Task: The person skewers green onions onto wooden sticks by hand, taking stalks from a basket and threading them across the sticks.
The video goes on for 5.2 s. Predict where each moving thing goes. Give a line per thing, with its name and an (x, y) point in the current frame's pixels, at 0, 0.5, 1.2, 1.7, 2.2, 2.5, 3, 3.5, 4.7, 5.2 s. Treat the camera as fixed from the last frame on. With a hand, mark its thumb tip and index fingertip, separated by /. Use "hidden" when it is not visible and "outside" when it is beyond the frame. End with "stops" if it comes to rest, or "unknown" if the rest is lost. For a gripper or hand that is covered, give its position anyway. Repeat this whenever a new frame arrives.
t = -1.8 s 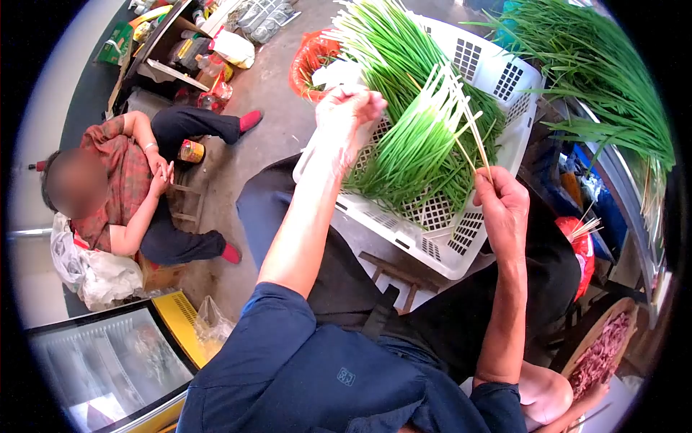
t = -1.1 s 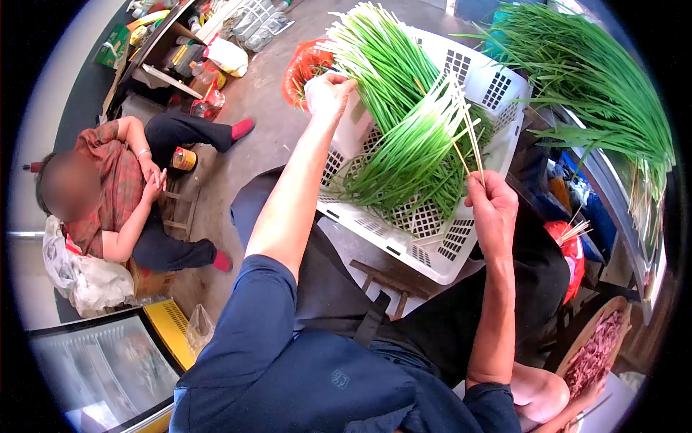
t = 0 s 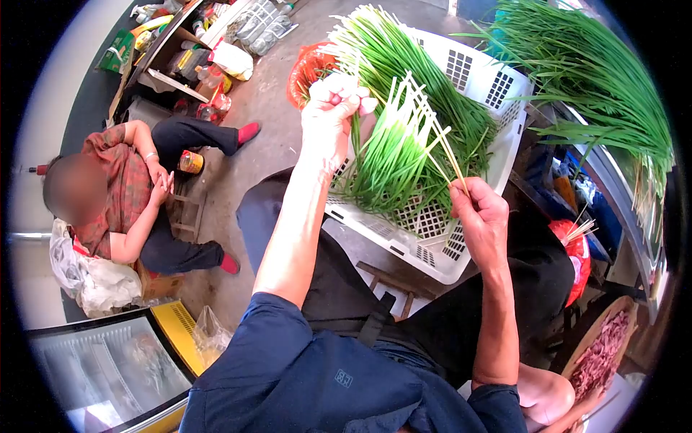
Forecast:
skewer of green onions: (398, 146) (397, 148) (397, 152) (394, 153) (393, 155) (394, 155) (397, 156) (402, 158) (456, 112) outside
pair of wooden sticks: (448, 149) (447, 151) (445, 154) (443, 154) (443, 155) (444, 156) (447, 157) (456, 160) (558, 141) hidden
green onion stalk: (356, 121) (363, 110) (366, 112) (364, 113) (364, 115) (365, 116) (368, 116) (387, 127) hidden hidden
left hand: (353, 93)/(355, 80) (359, 95)/(363, 80) (362, 98)/(365, 83) (359, 96)/(361, 82) (359, 96)/(362, 82) (362, 96)/(362, 82) (363, 98)/(364, 80) (384, 116)/(382, 91) (396, 164)/(402, 137) (365, 126)/(366, 91)

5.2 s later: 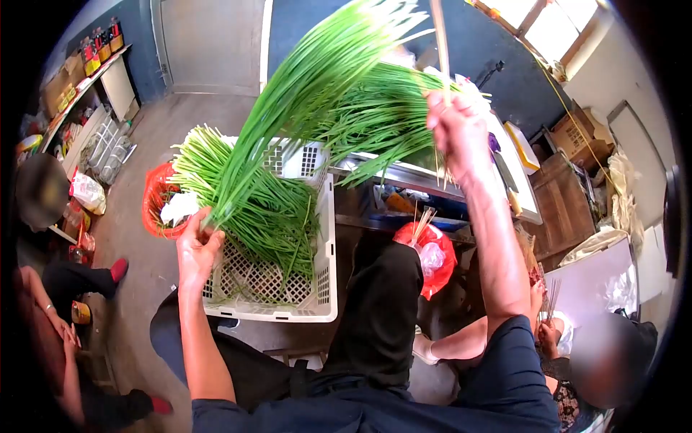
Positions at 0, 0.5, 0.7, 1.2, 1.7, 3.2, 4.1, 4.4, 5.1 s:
skewer of green onions: (308, 81) (398, 109) (398, 109) hidden hidden hidden hidden hidden hidden
pair of wooden sticks: (442, 54) (498, 108) (517, 102) (253, 190) (259, 190) (245, 208) stops
left hand: (219, 236)/(211, 209) (223, 229)/(211, 203) (217, 224)/(210, 204) (185, 212)/(185, 211) (211, 199)/(203, 205) (193, 197)/(194, 193) (204, 196)/(201, 191) (201, 195)/(198, 193) (204, 195)/(205, 194)
right hand: (432, 101)/(427, 102) (492, 137)/(488, 135) (501, 141)/(494, 138) (277, 218)/(275, 227) (275, 217)/(270, 216) (270, 238)/(266, 234) (266, 241)/(262, 237) (267, 241)/(262, 237) (272, 241)/(267, 239)

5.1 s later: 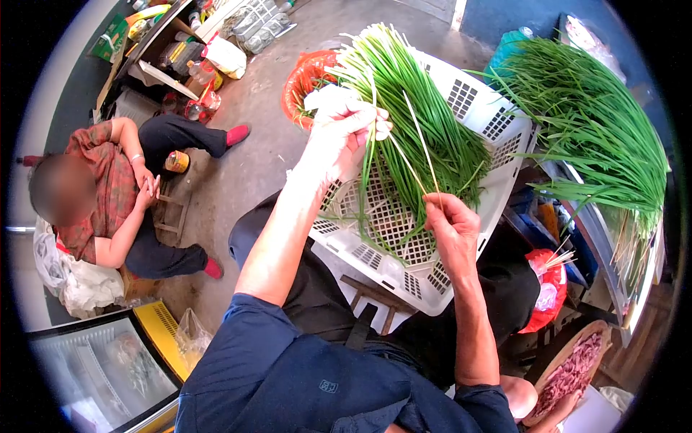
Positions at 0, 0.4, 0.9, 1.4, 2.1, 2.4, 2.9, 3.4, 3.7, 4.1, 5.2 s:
pair of wooden sticks: (416, 154) (422, 166) (431, 160) (445, 156) (419, 161) (418, 161) (421, 162) (426, 164) (434, 172) (443, 162) (430, 159)
green onion stalk: (370, 149) (374, 159) (413, 203) (417, 194) (402, 200) (399, 199) (404, 198) (406, 200) (410, 206) hidden hidden
green onion stalk: hidden hidden hidden hidden (368, 149) (375, 151) (376, 153) (380, 156) (384, 165) (415, 204) hidden
left hand: (371, 111)/(373, 110) (388, 131)/(390, 128) (429, 188)/(429, 186) (380, 94)/(370, 101) (376, 111)/(374, 111) (379, 121)/(380, 112) (375, 121)/(377, 113) (378, 123)/(384, 122) (388, 133)/(395, 134) (431, 187)/(433, 186) (352, 99)/(356, 98)
right hand: (430, 206)/(425, 198) (434, 217)/(430, 211) (439, 212)/(435, 210) (448, 205)/(444, 202) (432, 215)/(429, 209) (429, 214)/(426, 208) (430, 215)/(426, 209) (433, 217)/(429, 212) (434, 222)/(431, 218) (440, 215)/(435, 212) (433, 216)/(430, 211)

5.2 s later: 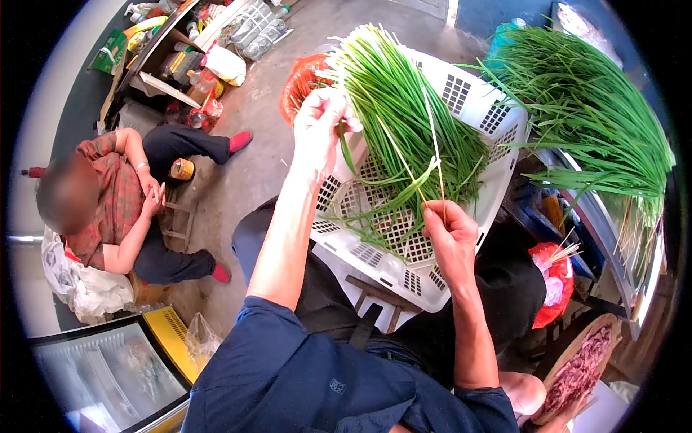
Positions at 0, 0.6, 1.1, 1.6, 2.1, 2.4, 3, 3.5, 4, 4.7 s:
green onion stalk: (344, 141) (367, 149) (373, 154) (394, 177) hidden hidden hidden hidden hidden hidden
green onion stalk: hidden hidden hidden hidden hidden hidden (367, 131) (372, 146) (373, 150) (408, 175)
left hand: (340, 100)/(343, 99) (367, 119)/(368, 113) (375, 125)/(377, 118) (407, 160)/(410, 158) (375, 100)/(363, 105) (370, 96)/(360, 101) (354, 88)/(354, 88) (371, 122)/(371, 113) (374, 125)/(366, 124) (414, 174)/(414, 171)

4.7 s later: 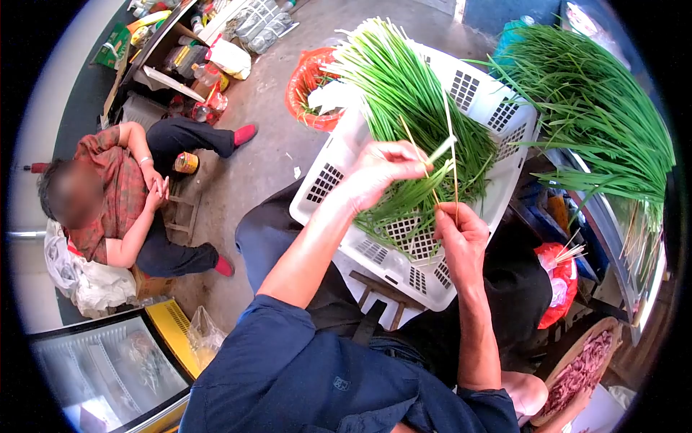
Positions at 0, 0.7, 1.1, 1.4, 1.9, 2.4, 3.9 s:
green onion stalk: hidden hidden hidden (340, 98) (354, 130) (376, 141) (419, 166)
left hand: (422, 171)/(423, 167) (357, 89)/(350, 96) (354, 88)/(348, 89) (334, 81)/(329, 79) (364, 108)/(366, 99) (376, 122)/(382, 111) (420, 161)/(419, 136)

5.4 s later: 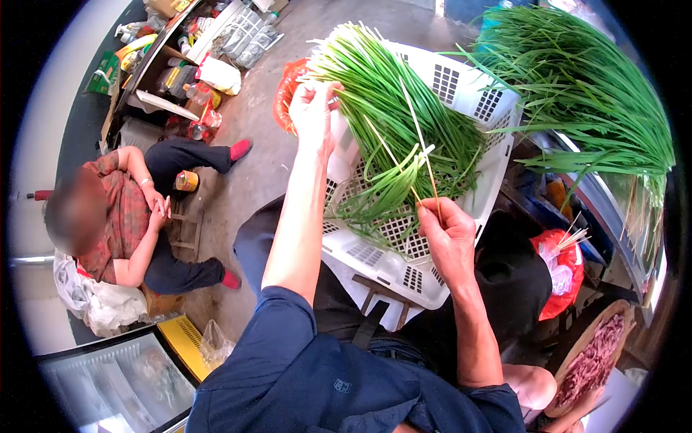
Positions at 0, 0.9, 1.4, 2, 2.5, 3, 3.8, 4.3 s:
green onion stalk: hidden (356, 141) (361, 145) (354, 145) (359, 147) (391, 162) hidden hidden
left hand: (332, 83)/(328, 86) (356, 122)/(356, 112) (360, 127)/(361, 117) (354, 124)/(352, 118) (355, 124)/(357, 123) (391, 159)/(396, 157) (343, 87)/(340, 90) (340, 108)/(340, 102)

